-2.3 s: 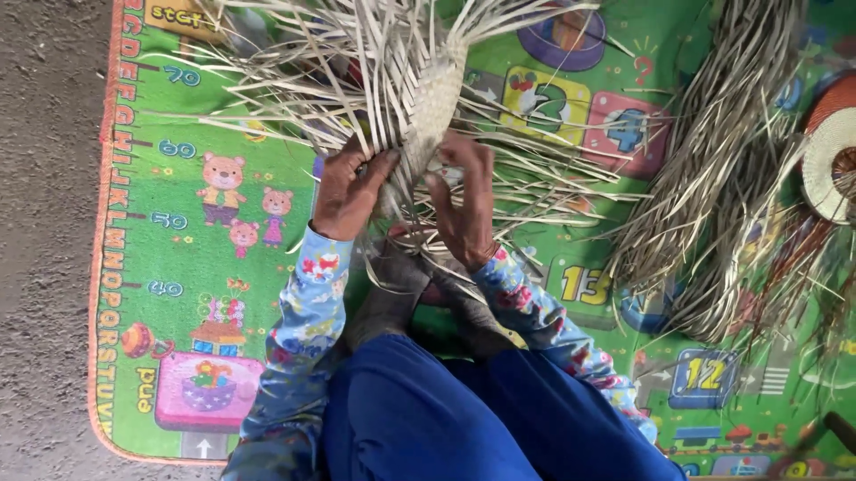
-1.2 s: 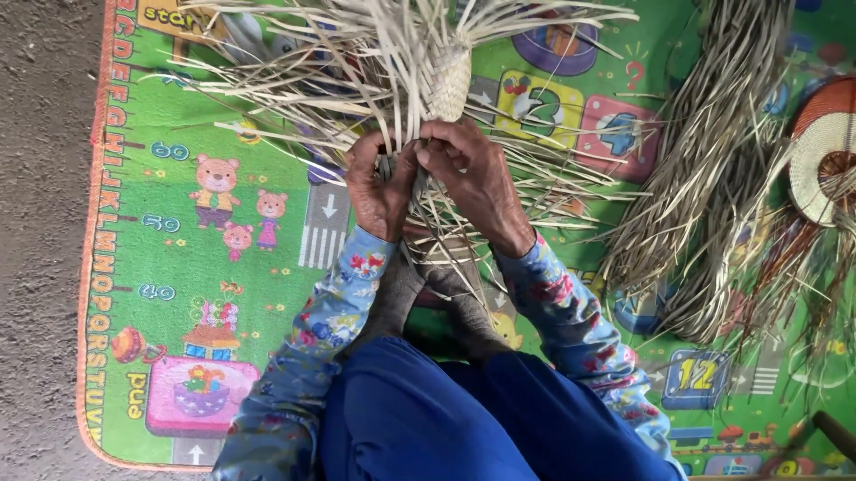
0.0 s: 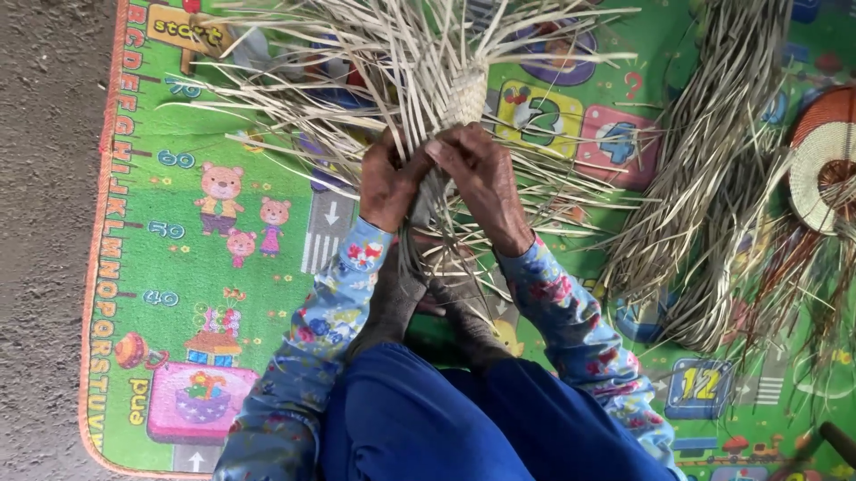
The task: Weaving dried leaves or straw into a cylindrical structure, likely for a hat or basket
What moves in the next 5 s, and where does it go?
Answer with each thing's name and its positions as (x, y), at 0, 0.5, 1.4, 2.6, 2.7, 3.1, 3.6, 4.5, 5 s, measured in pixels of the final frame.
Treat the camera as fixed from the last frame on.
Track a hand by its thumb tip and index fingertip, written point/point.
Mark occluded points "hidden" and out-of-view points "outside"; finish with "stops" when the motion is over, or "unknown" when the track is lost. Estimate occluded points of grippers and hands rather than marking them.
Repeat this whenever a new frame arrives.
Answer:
left hand: (435, 149)/(425, 147) (426, 142)/(402, 130) (385, 154)/(387, 157) (401, 169)/(403, 166) (403, 168)/(406, 167) (406, 165)/(416, 165) (405, 172)/(408, 165) (428, 174)/(434, 177) (432, 173)/(434, 175)
right hand: (432, 148)/(428, 152) (409, 155)/(393, 132) (446, 158)/(424, 134) (420, 168)/(432, 161) (414, 163)/(426, 154) (404, 165)/(415, 154) (407, 161)/(411, 153) (428, 168)/(430, 143) (435, 173)/(438, 159)

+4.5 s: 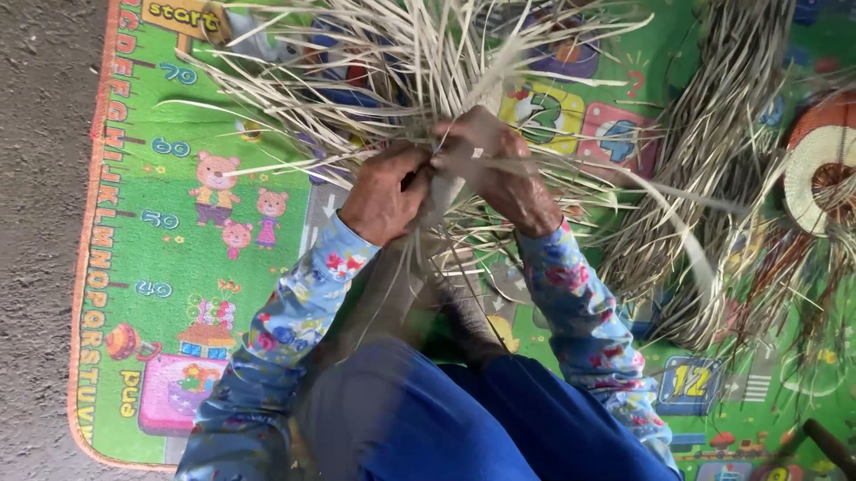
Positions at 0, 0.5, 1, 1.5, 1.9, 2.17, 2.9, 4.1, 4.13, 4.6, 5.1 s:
left hand: (432, 167)/(437, 170) (436, 166)/(437, 168) (453, 168)/(447, 172) (439, 157)/(425, 170) (462, 158)/(449, 161) (452, 170)/(450, 165) (453, 159)/(439, 165) (435, 141)/(422, 172) (437, 142)/(425, 170) (456, 149)/(441, 156) (457, 150)/(449, 154)
right hand: (432, 161)/(434, 135) (439, 165)/(442, 152) (459, 158)/(454, 155) (459, 188)/(449, 181) (470, 162)/(462, 150) (460, 156)/(462, 147) (467, 144)/(460, 142) (453, 180)/(451, 163) (452, 183)/(452, 156) (527, 134)/(500, 155) (476, 178)/(460, 167)

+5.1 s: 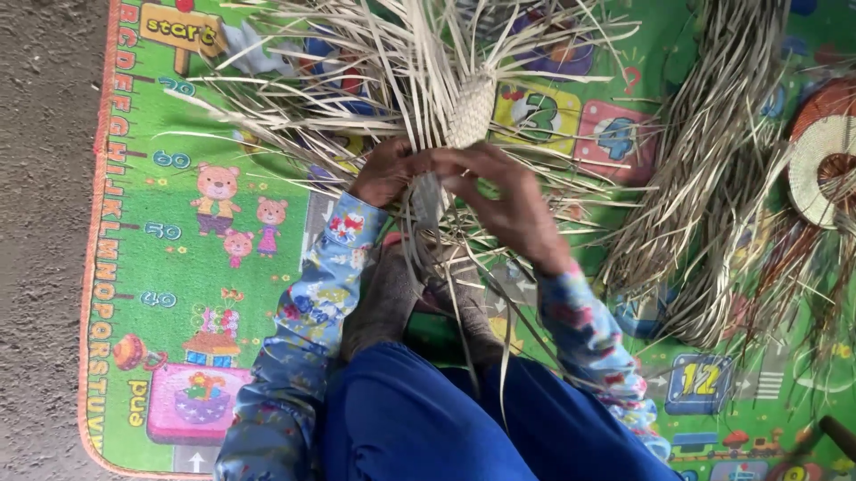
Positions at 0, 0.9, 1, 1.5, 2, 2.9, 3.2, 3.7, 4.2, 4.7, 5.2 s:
left hand: (448, 154)/(441, 157) (449, 127)/(402, 81) (451, 129)/(408, 81) (433, 130)/(363, 76) (400, 172)/(399, 148) (418, 146)/(418, 148) (429, 159)/(426, 162) (438, 154)/(431, 156) (437, 156)/(444, 152) (437, 162)/(439, 160) (439, 161)/(439, 169)
right hand: (464, 181)/(448, 171) (458, 139)/(458, 134) (454, 142)/(446, 125) (445, 129)/(446, 129) (449, 146)/(441, 131) (428, 201)/(431, 153) (516, 167)/(471, 159) (438, 162)/(441, 137) (435, 147)/(441, 136) (433, 157)/(439, 150) (456, 188)/(437, 169)

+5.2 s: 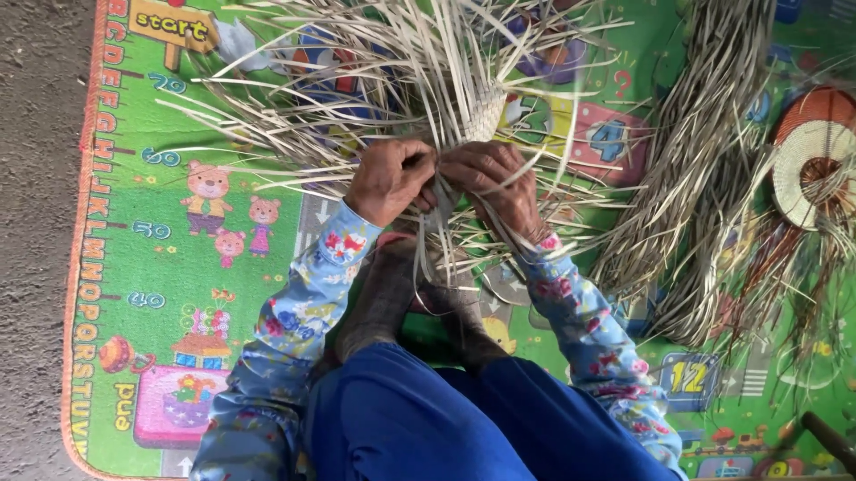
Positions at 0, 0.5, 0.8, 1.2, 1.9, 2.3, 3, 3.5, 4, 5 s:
left hand: (439, 160)/(439, 168) (438, 166)/(445, 166) (445, 160)/(446, 159) (452, 162)/(455, 164) (456, 166)/(456, 168) (443, 148)/(441, 156) (458, 168)/(448, 168) (439, 145)/(420, 171) (441, 149)/(432, 143) (434, 147)/(409, 164)
right hand: (457, 187)/(439, 168) (449, 167)/(453, 157) (465, 189)/(453, 176) (462, 162)/(464, 151) (468, 160)/(468, 138) (460, 199)/(463, 184) (462, 149)/(463, 140) (453, 188)/(457, 170) (434, 172)/(455, 141) (466, 184)/(451, 205)

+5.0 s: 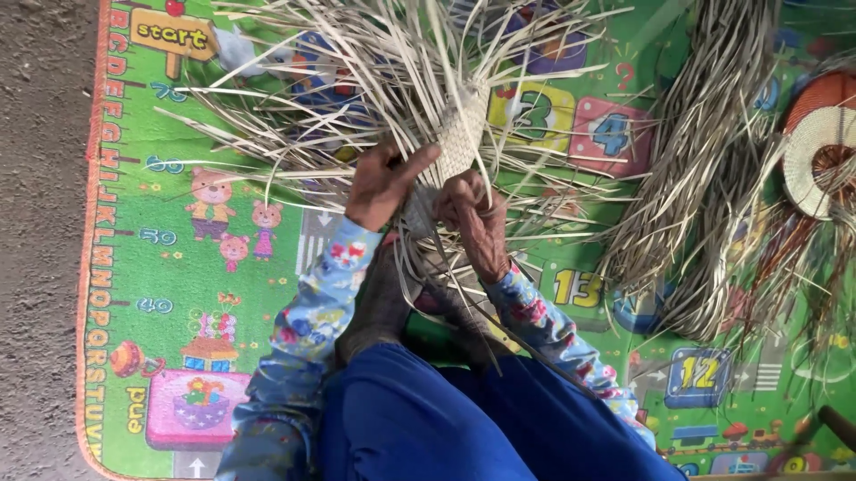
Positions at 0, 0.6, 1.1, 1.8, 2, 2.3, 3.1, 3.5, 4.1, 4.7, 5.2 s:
left hand: (429, 148)/(405, 165) (440, 152)/(408, 163) (451, 145)/(430, 140) (428, 140)/(400, 108) (395, 159)/(373, 146) (397, 189)/(397, 172) (403, 153)/(407, 158) (413, 152)/(415, 158) (407, 151)/(413, 146) (424, 159)/(420, 161) (416, 156)/(411, 182)
right hand: (458, 184)/(446, 205) (664, 124)/(626, 99) (451, 157)/(441, 131) (391, 206)/(379, 196) (434, 135)/(426, 132) (443, 142)/(435, 135) (440, 158)/(427, 152) (426, 169)/(435, 145) (421, 151)/(428, 144) (420, 160)/(428, 150) (432, 179)/(434, 176)

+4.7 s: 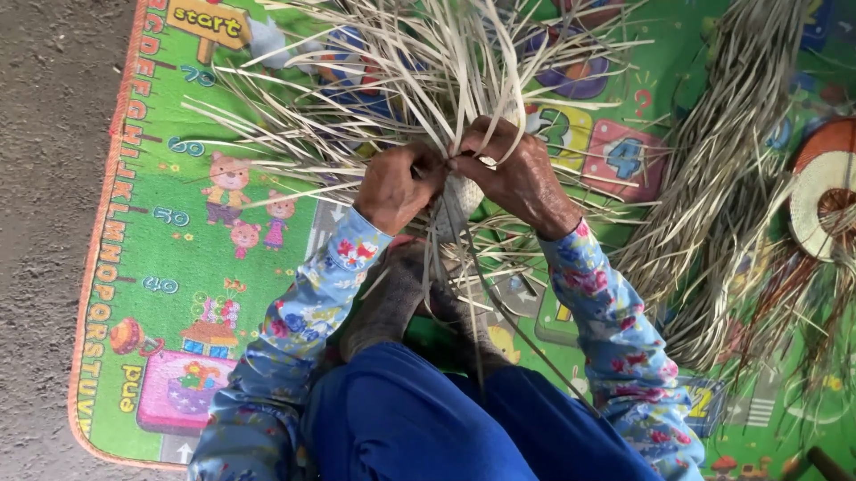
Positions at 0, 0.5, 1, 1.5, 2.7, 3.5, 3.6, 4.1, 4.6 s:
left hand: (447, 164)/(443, 166) (442, 160)/(435, 185) (449, 169)/(452, 167) (466, 177)/(463, 182) (453, 166)/(449, 180) (472, 185)/(470, 175) (465, 181)/(463, 176) (451, 171)/(444, 184) (459, 176)/(459, 165)
right hand: (447, 164)/(456, 154) (457, 183)/(459, 181) (461, 180)/(459, 170) (467, 178)/(464, 156) (481, 204)/(466, 182) (472, 173)/(472, 146) (474, 175)/(473, 159) (485, 201)/(473, 180) (516, 124)/(510, 130)

